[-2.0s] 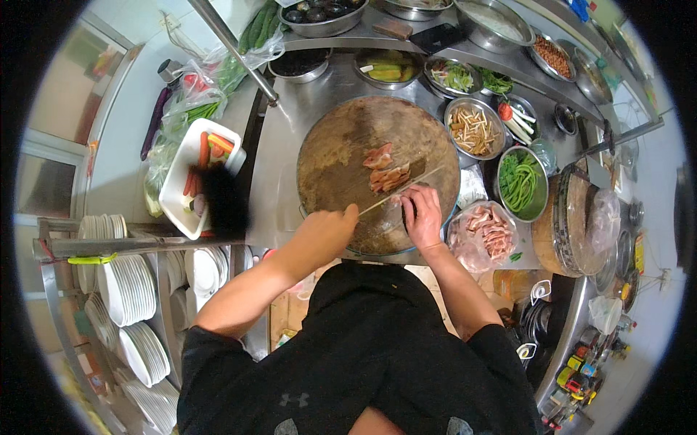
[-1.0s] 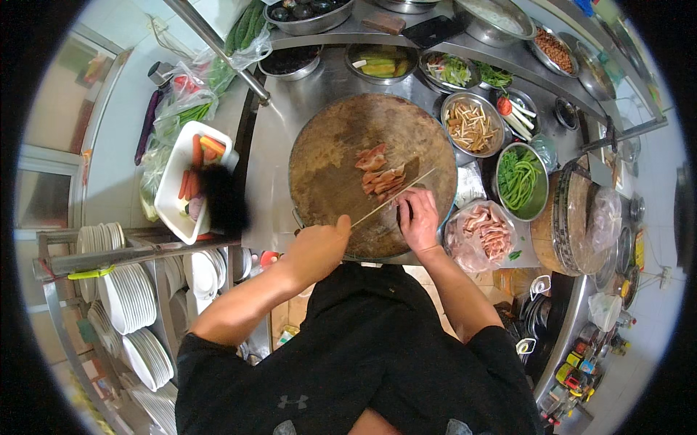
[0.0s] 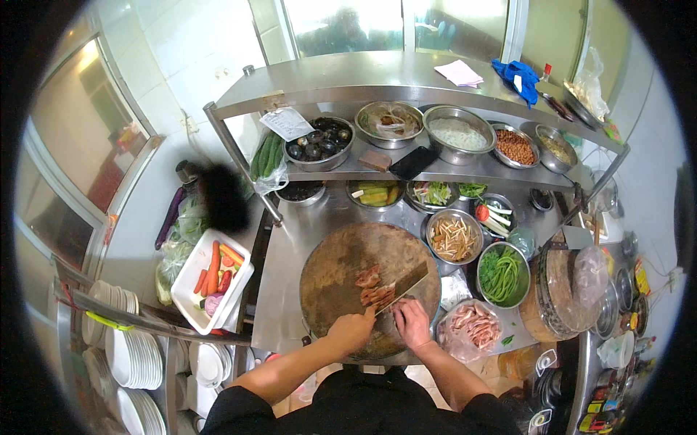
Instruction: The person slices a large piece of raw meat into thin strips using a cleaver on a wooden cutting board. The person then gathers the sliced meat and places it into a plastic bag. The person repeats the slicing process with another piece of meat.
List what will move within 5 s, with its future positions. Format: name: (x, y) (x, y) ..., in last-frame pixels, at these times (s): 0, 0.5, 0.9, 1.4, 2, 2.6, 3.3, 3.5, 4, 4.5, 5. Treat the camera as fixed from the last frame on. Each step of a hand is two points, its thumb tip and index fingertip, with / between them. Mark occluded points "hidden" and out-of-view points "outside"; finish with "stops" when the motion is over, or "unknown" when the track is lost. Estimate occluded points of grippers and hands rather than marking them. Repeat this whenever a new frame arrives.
cleaver with wooden handle: (403, 286) (394, 293) (401, 285) (404, 282) (401, 285) (393, 291) (407, 282) (351, 281) (370, 304) (452, 329) (361, 270)
left hand: (374, 322)/(365, 317) (361, 330)/(351, 326) (374, 322)/(364, 318) (374, 320)/(365, 314) (370, 323)/(361, 321) (362, 327)/(352, 323) (377, 314)/(370, 310) (339, 315)/(338, 323) (364, 333)/(359, 338) (432, 352)/(425, 357) (337, 317)/(338, 303)
right hand: (398, 311)/(399, 307) (397, 311)/(398, 308) (401, 307)/(401, 305) (400, 309)/(401, 305) (399, 310)/(400, 307) (401, 305)/(403, 303) (401, 305)/(403, 302) (402, 302)/(411, 289) (376, 289)/(385, 275) (470, 315)/(476, 311) (472, 326)/(477, 315)

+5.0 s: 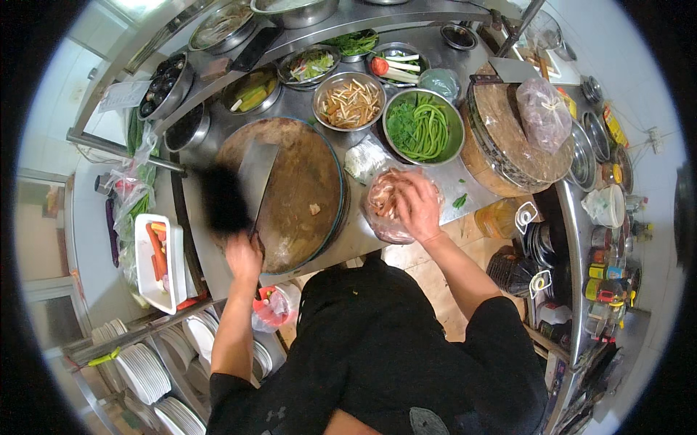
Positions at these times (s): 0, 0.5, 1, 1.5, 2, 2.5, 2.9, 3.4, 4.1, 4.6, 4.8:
clear plastic bag of sliced meat: (392, 203) (398, 203) (399, 206) (403, 207) (397, 209) (405, 219) (411, 221) (399, 216) (406, 214) (415, 219) (461, 203)
left hand: (253, 238)/(246, 224) (387, 237)/(394, 216) (382, 247)/(392, 236) (371, 245)/(371, 242) (381, 235)/(377, 228) (401, 213)/(400, 202) (408, 208)/(406, 204) (375, 216)/(374, 214) (391, 208)/(393, 205) (393, 213)/(393, 221) (456, 170)/(453, 182)
right hand: (399, 196)/(398, 182) (420, 190)/(417, 178) (418, 169)/(420, 169) (414, 178)/(412, 181) (392, 214)/(394, 215) (405, 195)/(395, 189) (397, 207)/(381, 200) (399, 200)/(398, 198) (394, 206)/(382, 203) (404, 195)/(407, 205) (480, 158)/(480, 179)

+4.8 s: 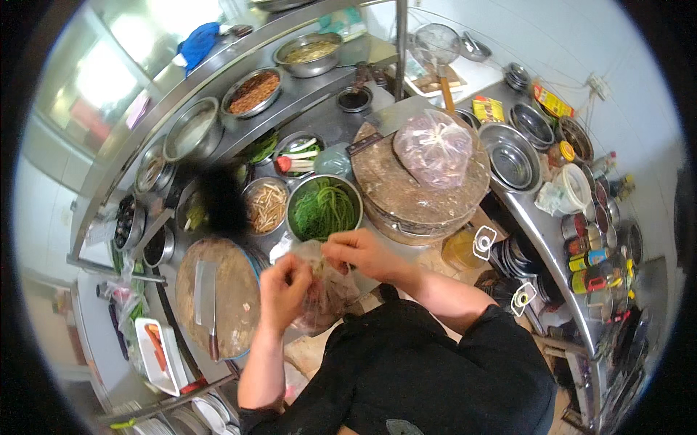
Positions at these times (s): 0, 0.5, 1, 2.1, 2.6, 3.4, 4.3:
clear plastic bag of sliced meat: (319, 291) (404, 168) (399, 184) stops
steel bowl of long green beans: (325, 209) (325, 209) (325, 209) (224, 124) (202, 105) (211, 137) (191, 122)
left hand: (308, 265)/(306, 277) (392, 190)/(387, 174) (293, 308)/(290, 299) (292, 342)/(290, 335) (285, 354)/(283, 348) (253, 320)/(241, 309) (255, 318)/(242, 308)
right hand: (325, 249)/(336, 264) (401, 178)/(401, 156) (407, 186)/(406, 176) (257, 133)/(258, 133) (204, 95)/(212, 93) (300, 243)/(293, 226) (203, 101)/(212, 104)

